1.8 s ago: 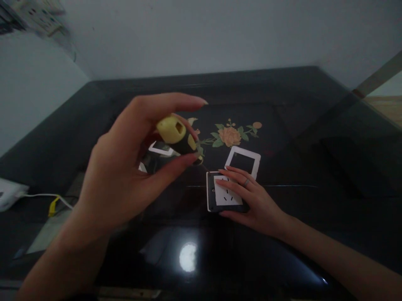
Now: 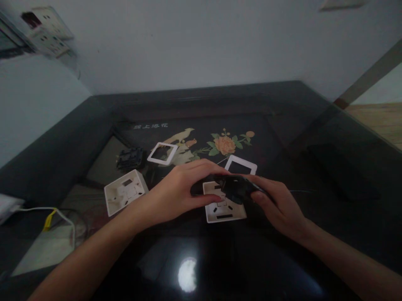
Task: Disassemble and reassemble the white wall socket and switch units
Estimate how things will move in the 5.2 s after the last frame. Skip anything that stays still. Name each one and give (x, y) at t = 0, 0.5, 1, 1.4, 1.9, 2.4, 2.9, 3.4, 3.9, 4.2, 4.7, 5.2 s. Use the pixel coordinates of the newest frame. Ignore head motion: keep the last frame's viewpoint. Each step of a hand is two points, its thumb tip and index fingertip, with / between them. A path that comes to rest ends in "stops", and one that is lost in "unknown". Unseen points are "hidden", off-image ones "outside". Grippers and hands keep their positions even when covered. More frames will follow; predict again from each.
white and dark grey socket module: (237, 188) (247, 210) (252, 217) (250, 217) (252, 217) (250, 220) (240, 211) (230, 188) (234, 193) (237, 193) (199, 166) (184, 188)
small metal screw: hidden hidden hidden hidden hidden hidden (260, 228) hidden hidden hidden (244, 193) (249, 191)
left hand: (222, 198)/(230, 177) (231, 210)/(238, 196) (231, 206)/(243, 199) (232, 208)/(248, 201) (231, 205)/(245, 197) (225, 184)/(231, 182) (229, 197)/(227, 207) (217, 177)/(207, 189) (220, 180)/(212, 192) (219, 180)/(212, 191) (189, 155)/(181, 166) (171, 187)/(171, 186)
right hand: (248, 191)/(226, 176) (258, 216)/(232, 196) (265, 238)/(237, 202) (259, 240)/(237, 201) (259, 244)/(239, 203) (263, 229)/(239, 211) (256, 189)/(236, 191) (244, 200)/(232, 184) (247, 200)/(239, 200) (253, 205)/(244, 203) (248, 191)/(241, 181) (246, 185)/(247, 182)

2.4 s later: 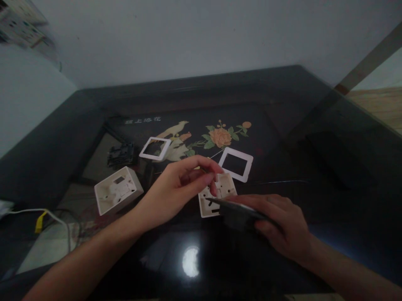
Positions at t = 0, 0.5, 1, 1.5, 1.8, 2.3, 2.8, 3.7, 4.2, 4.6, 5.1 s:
yellow and black screwdriver: (214, 156) (214, 156) (214, 156) (214, 156) (214, 156) (214, 156) (214, 156) (214, 156) (214, 156) (214, 156) (162, 161)
white and dark grey socket module: (243, 215) (233, 205) (223, 182) (228, 187) (230, 188) (190, 161) (176, 184) (179, 207) (179, 207) (184, 204) (161, 193)
white square back box: (217, 194) (217, 194) (217, 194) (217, 194) (217, 194) (217, 194) (217, 194) (217, 194) (217, 194) (213, 197) (180, 184)
white square cover frame: (235, 164) (235, 164) (235, 164) (235, 164) (235, 164) (235, 164) (235, 164) (235, 164) (235, 164) (226, 162) (187, 150)
small metal screw: hidden (254, 222) hidden hidden hidden (238, 186) (244, 184) hidden hidden hidden hidden
left hand: (217, 178)/(223, 176) (222, 192)/(220, 201) (209, 171)/(199, 184) (212, 175)/(203, 188) (210, 175)/(204, 186) (178, 149)/(170, 161) (162, 184)/(163, 182) (159, 169)/(163, 172) (161, 167)/(165, 164) (192, 213)/(196, 185) (172, 198)/(162, 168)
right hand: (256, 225)/(232, 206) (250, 182)/(230, 185) (237, 194)/(225, 178) (240, 194)/(233, 195) (246, 200)/(237, 197) (242, 184)/(235, 174) (241, 178)/(241, 175) (176, 168)/(176, 165) (187, 164)/(186, 156) (220, 189)/(219, 166) (192, 173)/(186, 156)

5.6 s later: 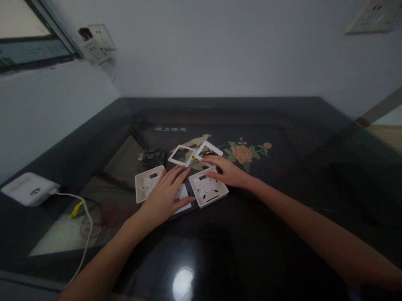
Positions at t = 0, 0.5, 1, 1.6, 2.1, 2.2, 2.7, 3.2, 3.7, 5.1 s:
yellow and black screwdriver: (194, 156) (207, 149) stops
white square back box: (149, 184) (152, 179) (151, 179) (151, 179) (151, 179) (151, 179) (153, 177) (155, 178) (160, 177) (157, 182)
white square back box: (208, 186) (209, 187) (211, 188) (228, 177) (211, 168) (206, 168) (202, 171) stops
white square cover frame: (209, 152) (206, 154) (203, 156) (224, 153) (210, 150) (205, 150) (202, 145) (175, 154) stops
left hand: (192, 196)/(191, 170) (186, 187)/(188, 169) (183, 188)/(185, 182) (184, 186)/(187, 180) (183, 186)/(188, 180) (184, 185)/(188, 179) (178, 179)/(180, 173) (176, 180)/(177, 172) (176, 174)/(179, 170) (250, 242)/(261, 240)
right hand: (205, 173)/(199, 161) (205, 170)/(198, 163) (207, 175)/(198, 165) (228, 163)/(217, 158) (206, 154)/(206, 148) (202, 156)/(201, 149) (201, 146)/(195, 146) (170, 163)/(168, 156) (214, 167)/(209, 169) (243, 230)/(230, 219)

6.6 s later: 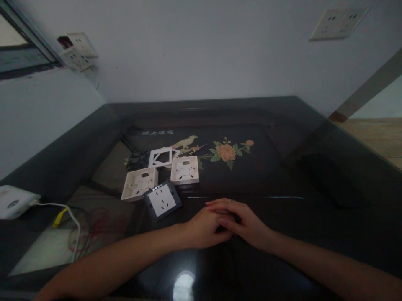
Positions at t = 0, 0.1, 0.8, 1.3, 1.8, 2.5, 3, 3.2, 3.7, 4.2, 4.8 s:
yellow and black screwdriver: (191, 150) (191, 150) (191, 150) (191, 150) (191, 150) (191, 150) (191, 150) (191, 150) (191, 150) (191, 150) (205, 151)
white and dark grey socket module: (162, 200) (162, 200) (162, 200) (162, 200) (162, 200) (162, 200) (162, 200) (162, 200) (162, 200) (162, 200) (179, 212)
white and dark grey switch module: (139, 161) (139, 161) (139, 161) (139, 161) (139, 161) (139, 161) (139, 161) (139, 161) (140, 163) (144, 158) (173, 158)
white square back box: (140, 184) (140, 184) (140, 184) (140, 184) (140, 184) (140, 184) (140, 184) (140, 184) (140, 185) (143, 184) (170, 186)
white square back box: (185, 170) (185, 170) (185, 170) (185, 170) (185, 170) (185, 170) (185, 170) (185, 170) (184, 170) (188, 169) (224, 176)
white square cover frame: (160, 157) (160, 157) (160, 157) (160, 157) (160, 157) (160, 157) (160, 157) (160, 157) (160, 157) (162, 157) (192, 162)
white square cover frame: (166, 157) (166, 157) (166, 157) (166, 157) (166, 157) (166, 157) (166, 157) (166, 157) (166, 157) (168, 155) (192, 161)
left hand: (229, 233)/(237, 232) (229, 232)/(237, 231) (230, 232)/(239, 229) (230, 232)/(238, 230) (230, 232)/(237, 229) (230, 234)/(239, 228) (230, 235)/(238, 230) (233, 237)/(239, 235) (145, 162)/(146, 158) (151, 169)/(152, 160) (178, 172)/(180, 163)
right hand: (217, 221)/(207, 211) (217, 221)/(207, 211) (218, 219)/(206, 211) (218, 220)/(206, 212) (218, 219)/(207, 212) (218, 220)/(206, 214) (218, 225)/(207, 216) (221, 224)/(208, 212) (164, 177)/(166, 164) (150, 184)/(157, 168) (188, 183)/(187, 173)

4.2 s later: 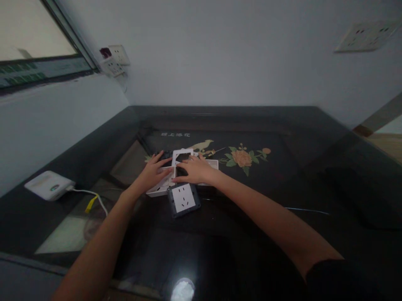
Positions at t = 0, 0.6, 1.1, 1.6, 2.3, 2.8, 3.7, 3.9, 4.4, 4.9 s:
yellow and black screwdriver: (209, 153) (225, 155) (246, 152) (260, 161) (280, 174) (289, 173) stops
white and dark grey socket module: (183, 198) (199, 211) (212, 221) (219, 222) (252, 230) (252, 224) (257, 223) (254, 225) (266, 216) (271, 214)
white and dark grey switch module: (165, 157) (193, 159) (221, 162) (222, 161) (222, 161) (223, 162) (226, 165) stops
white square back box: (163, 181) (188, 186) (220, 187) (226, 186) (226, 186) (222, 186) (231, 193) (226, 193) stops
white square back box: (206, 171) (243, 181) (276, 193) (273, 193) (273, 193) (275, 191) (283, 187) stops
white square cover frame: (183, 157) (212, 164) (243, 168) (249, 170) stops
white square cover frame: (188, 156) (212, 163) (240, 166) (242, 169) stops
left hand: (172, 168)/(172, 159) (197, 173)/(198, 165) (228, 174)/(227, 167) (222, 214)/(229, 191) (265, 251)/(267, 216) (223, 172)/(226, 163) (222, 179)/(232, 173) (219, 180)/(228, 175) (222, 181)/(229, 177) (220, 168)/(223, 161)
right hand: (172, 181)/(177, 167) (207, 184)/(205, 175) (238, 186)/(234, 176) unknown

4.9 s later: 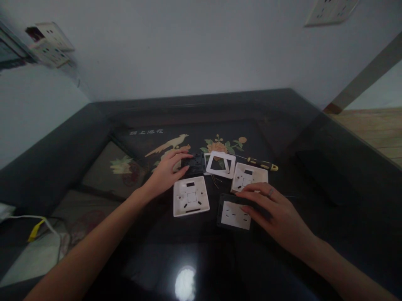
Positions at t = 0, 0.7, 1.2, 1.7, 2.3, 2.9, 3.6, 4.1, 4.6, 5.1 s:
white and dark grey socket module: (235, 214) (237, 216) (225, 215) hidden hidden hidden (244, 202) (256, 200) stops
white and dark grey switch module: (194, 164) (192, 162) (155, 168) (157, 185) (158, 184) (163, 180) (172, 188) (177, 194) (178, 197) (173, 187)
white square back box: (191, 196) (191, 196) (191, 196) (191, 196) (191, 196) (191, 196) (191, 196) (202, 208) (210, 222) (207, 230)
left hand: (188, 167)/(193, 158) (195, 172)/(199, 153) (142, 160)/(160, 156) (146, 174)/(167, 169) (147, 174)/(163, 170) (151, 173)/(163, 164) (162, 179)/(175, 175) (168, 184)/(181, 180) (169, 186)/(182, 182) (165, 181)/(172, 172)
right hand: (245, 204)/(236, 196) (244, 206)/(234, 203) (225, 214)/(216, 208) (224, 208)/(212, 198) (224, 206)/(215, 196) (225, 209)/(216, 196) (241, 205)/(232, 195) (214, 227)/(204, 194) (224, 245)/(211, 206) (248, 182)/(242, 165)

